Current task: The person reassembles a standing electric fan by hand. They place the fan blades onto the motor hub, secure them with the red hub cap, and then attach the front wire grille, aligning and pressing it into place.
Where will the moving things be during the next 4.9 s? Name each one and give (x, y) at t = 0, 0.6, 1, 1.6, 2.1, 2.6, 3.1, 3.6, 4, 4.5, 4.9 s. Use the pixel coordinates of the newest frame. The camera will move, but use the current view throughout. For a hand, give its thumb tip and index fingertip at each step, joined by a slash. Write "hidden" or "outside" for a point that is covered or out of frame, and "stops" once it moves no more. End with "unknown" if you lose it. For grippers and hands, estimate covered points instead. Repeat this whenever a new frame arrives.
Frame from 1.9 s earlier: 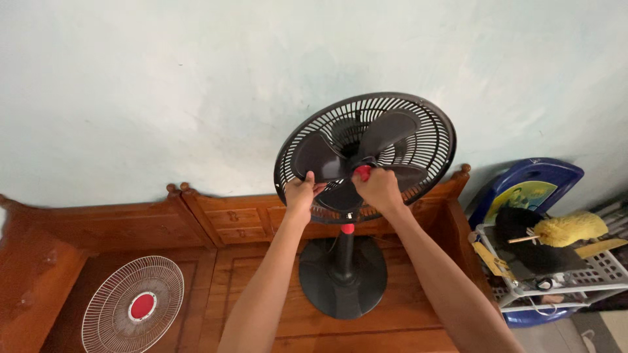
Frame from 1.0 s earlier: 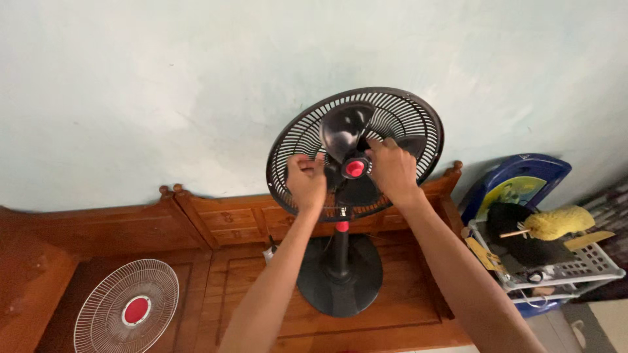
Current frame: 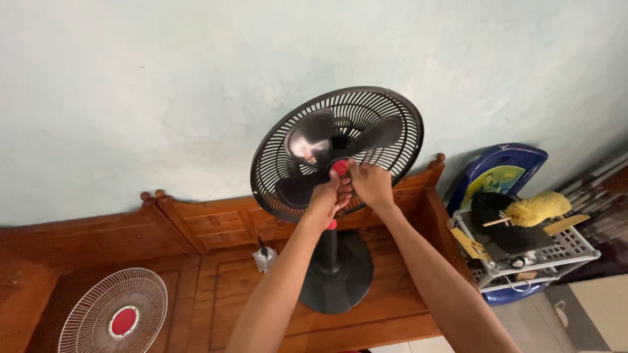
left hand: (335, 173)/(347, 184) (296, 190)/(310, 201) (278, 169)/(268, 161) (299, 191)/(305, 197) (284, 164)/(289, 165) (346, 126)/(343, 123) (302, 180)/(309, 180) (323, 147)/(318, 134) (341, 162)/(315, 163) (338, 161)/(329, 182) (336, 161)/(325, 177)
right hand: (351, 160)/(356, 177) (339, 162)/(333, 169) (338, 164)/(337, 172) (336, 163)/(335, 174) (336, 162)/(336, 173) (336, 168)/(349, 172) (339, 166)/(340, 178) (339, 166)/(341, 178) (341, 176)/(336, 187) (359, 156)/(358, 176) (360, 153)/(361, 168)

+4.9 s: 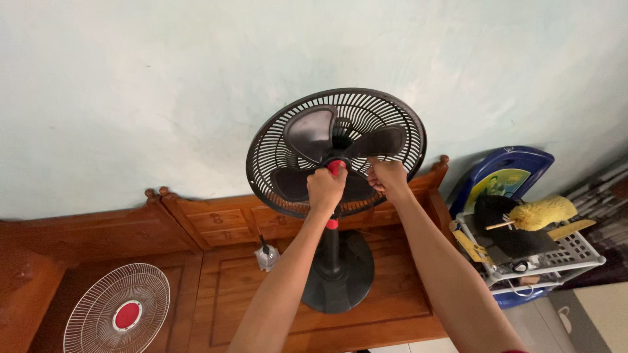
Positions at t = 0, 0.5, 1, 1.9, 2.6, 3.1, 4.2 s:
left hand: (344, 164)/(333, 179) (343, 166)/(329, 180) (340, 165)/(330, 182) (338, 164)/(330, 179) (345, 169)/(333, 181) (343, 166)/(332, 182) (302, 161)/(306, 169)
right hand: (368, 156)/(369, 172) (382, 148)/(377, 156) (375, 173)/(369, 166) (363, 153)/(356, 150) (357, 158)/(346, 140) (367, 173)/(367, 168) (342, 165)/(336, 176)

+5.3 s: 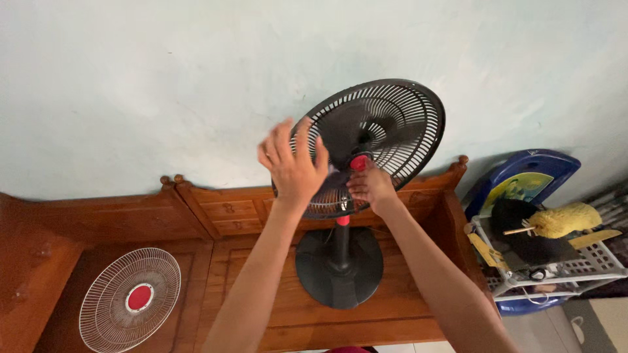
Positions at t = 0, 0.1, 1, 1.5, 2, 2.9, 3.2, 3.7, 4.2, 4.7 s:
left hand: (318, 137)/(306, 123) (306, 131)/(289, 113) (316, 163)/(304, 156) (261, 124)/(266, 125) (284, 127)/(281, 126) (325, 154)/(325, 157) (322, 147)/(325, 153) (328, 150)/(330, 148) (329, 149)/(332, 150) (334, 150)/(332, 149)
right hand: (366, 158)/(354, 175) (365, 157)/(363, 174) (355, 158)/(368, 153) (428, 128)/(437, 123) (437, 135)/(456, 123) (365, 153)/(363, 152) (375, 153)/(375, 147) (376, 155)/(369, 156) (374, 163)/(368, 161) (353, 182)/(351, 166)

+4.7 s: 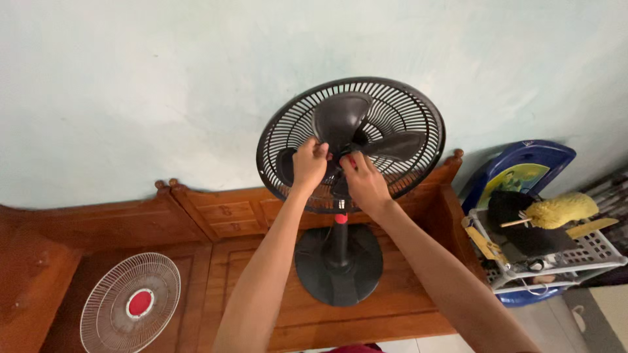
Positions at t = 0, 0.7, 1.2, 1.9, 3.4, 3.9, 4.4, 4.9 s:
black fan blade assembly: (346, 153) (350, 153) (350, 153) (350, 152) (347, 161) (290, 151) stops
red hub cap: (349, 161) (350, 160) (349, 162) (350, 161) (349, 166) (288, 158) stops
left hand: (327, 145)/(325, 145) (336, 145)/(329, 138) (334, 144)/(328, 138) (332, 146)/(325, 142) (304, 169)/(302, 162) (211, 259)/(208, 268) (97, 347)/(104, 342) (89, 352)/(97, 351)
right hand: (348, 177)/(344, 161) (344, 166)/(358, 167) (344, 164)/(354, 169) (345, 166)/(359, 166) (352, 166)/(340, 176) (257, 243)/(260, 259) (173, 286)/(178, 279) (158, 306)/(142, 300)

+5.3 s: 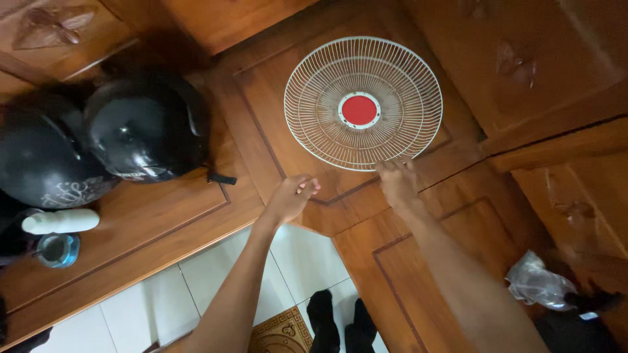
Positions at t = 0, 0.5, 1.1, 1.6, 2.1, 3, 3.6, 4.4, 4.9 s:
white wire fan grille with red center: (359, 110) (353, 207) outside hidden hidden hidden hidden hidden hidden
left hand: (315, 182)/(317, 185) (295, 170)/(279, 157) outside/(625, 90) unknown
right hand: (384, 177)/(377, 167) (447, 209)/(447, 208) outside unknown

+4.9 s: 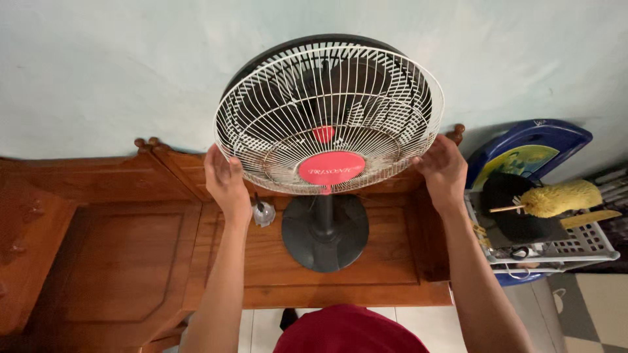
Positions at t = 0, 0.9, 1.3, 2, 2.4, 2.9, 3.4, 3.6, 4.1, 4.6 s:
left hand: (234, 158)/(217, 144) (241, 158)/(223, 143) (245, 160)/(225, 145) (244, 159)/(226, 146) (245, 160)/(227, 147) (248, 160)/(231, 147) (239, 154)/(222, 138) (239, 154)/(226, 138) (251, 149)/(233, 135) (244, 151)/(241, 140)
right hand: (417, 158)/(431, 136) (421, 166)/(435, 141) (419, 167)/(433, 140) (420, 166)/(432, 140) (416, 165)/(431, 142) (413, 164)/(426, 149) (409, 155)/(426, 137) stops

